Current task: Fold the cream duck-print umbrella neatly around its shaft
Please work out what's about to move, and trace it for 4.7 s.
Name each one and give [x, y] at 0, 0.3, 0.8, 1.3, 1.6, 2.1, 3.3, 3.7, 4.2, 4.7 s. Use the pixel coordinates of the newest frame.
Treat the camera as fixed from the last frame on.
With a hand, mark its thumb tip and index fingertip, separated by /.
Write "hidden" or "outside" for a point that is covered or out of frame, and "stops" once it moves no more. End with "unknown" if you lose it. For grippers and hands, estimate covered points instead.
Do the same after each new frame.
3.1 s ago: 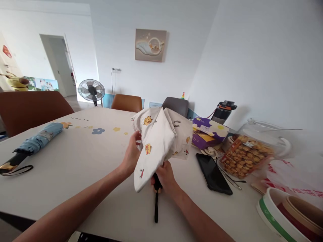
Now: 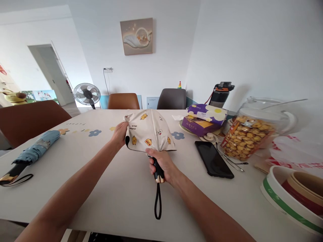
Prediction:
cream duck-print umbrella: [151, 137] [150, 136] [148, 140] [148, 141] [155, 137] [152, 139] [153, 147] [151, 148] [153, 146] [149, 141]
left hand: [131, 125]/[129, 127] [129, 130]/[129, 130] [124, 122]/[126, 126] [123, 127]/[122, 127] [144, 133]/[144, 132] [150, 127]/[152, 128] [159, 126]/[161, 122] [164, 140]/[174, 144] [138, 118]/[144, 119] [115, 136]/[119, 136]
right hand: [146, 149]/[151, 157] [153, 141]/[153, 153] [144, 153]/[149, 158] [144, 153]/[150, 159] [148, 152]/[150, 156] [145, 158]/[151, 163] [142, 160]/[147, 162] [145, 163]/[149, 162] [143, 159]/[149, 160] [155, 141]/[151, 154]

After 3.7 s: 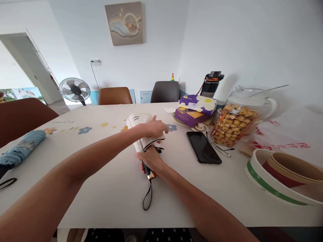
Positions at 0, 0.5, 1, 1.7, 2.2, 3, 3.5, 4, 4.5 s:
cream duck-print umbrella: [144, 141] [145, 138] [141, 134] [144, 135] [147, 133] [142, 132] [142, 134] [144, 139] [151, 141]
left hand: [157, 132]/[167, 135] [128, 111]/[134, 111] [105, 131]/[109, 130] [113, 138]/[120, 138] unknown
right hand: [137, 156]/[142, 155] [136, 152]/[142, 152] [147, 133]/[144, 146] [141, 145]/[144, 146] [140, 148]/[144, 149] [133, 147]/[132, 146] [134, 145]/[130, 145] [132, 154]/[133, 155] [139, 151]/[142, 151]

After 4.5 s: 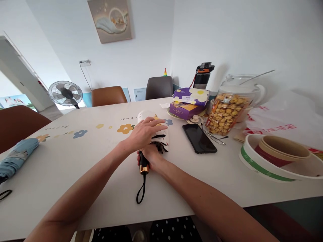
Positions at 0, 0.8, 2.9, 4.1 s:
cream duck-print umbrella: [147, 138] [149, 138] [144, 130] [137, 135]
left hand: [153, 128]/[168, 128] [142, 126]/[146, 122] [138, 115]/[136, 112] [118, 114]/[116, 111]
right hand: [137, 149]/[139, 148] [134, 148]/[138, 149] [137, 146]/[141, 150] [129, 148]/[132, 149]

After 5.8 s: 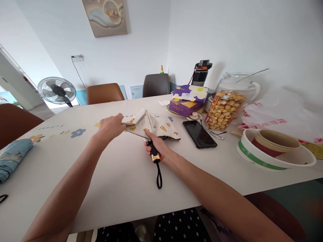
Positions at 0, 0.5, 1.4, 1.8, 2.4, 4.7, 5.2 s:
cream duck-print umbrella: [149, 128] [145, 122] [141, 120] [145, 121] [147, 119] [145, 126] [148, 125]
left hand: [121, 125]/[123, 121] [121, 124]/[120, 125] [128, 119]/[127, 123] [122, 121]/[122, 124] [143, 119]/[144, 117] [162, 126]/[162, 130] [155, 116]/[155, 117]
right hand: [145, 131]/[146, 140] [142, 126]/[144, 134] [143, 123]/[142, 132] [143, 123]/[144, 130] [142, 125]/[143, 135] unknown

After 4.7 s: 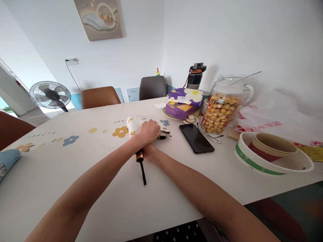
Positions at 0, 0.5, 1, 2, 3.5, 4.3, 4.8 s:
cream duck-print umbrella: [140, 132] [143, 131] [140, 130] [134, 130] [131, 132] [123, 134] [122, 139]
left hand: [158, 132]/[157, 136] [150, 122]/[150, 122] [119, 126]/[119, 126] [111, 128]/[115, 132] [121, 123]/[125, 124] [112, 119]/[120, 119] [105, 119]/[109, 120]

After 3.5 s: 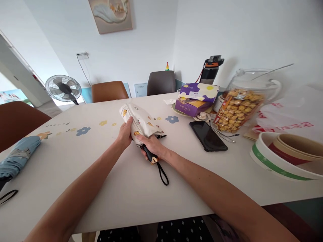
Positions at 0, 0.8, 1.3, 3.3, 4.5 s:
cream duck-print umbrella: [142, 126] [134, 127] [133, 132] [153, 128] [148, 126]
left hand: [132, 116]/[135, 117] [124, 112]/[131, 113] [117, 112]/[121, 113] [169, 122]/[174, 122] [120, 138]/[121, 138]
right hand: [137, 135]/[138, 140] [132, 137]/[128, 141] [128, 143]/[131, 146] [138, 136]/[140, 136] [143, 133]/[146, 136]

